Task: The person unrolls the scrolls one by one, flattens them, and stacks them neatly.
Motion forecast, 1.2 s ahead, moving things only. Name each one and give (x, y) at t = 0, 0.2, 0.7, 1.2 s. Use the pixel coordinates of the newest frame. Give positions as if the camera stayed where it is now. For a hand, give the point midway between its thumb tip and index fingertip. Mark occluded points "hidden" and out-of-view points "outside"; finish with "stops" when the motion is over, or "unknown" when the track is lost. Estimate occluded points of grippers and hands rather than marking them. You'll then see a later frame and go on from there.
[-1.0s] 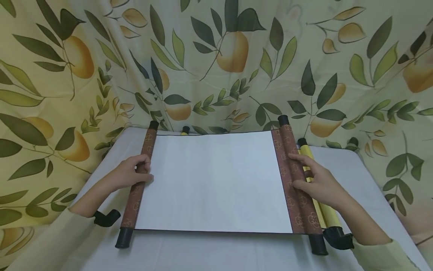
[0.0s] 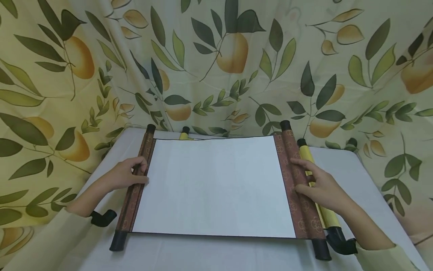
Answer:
left hand: (154, 176) (151, 176) (149, 173) (158, 162)

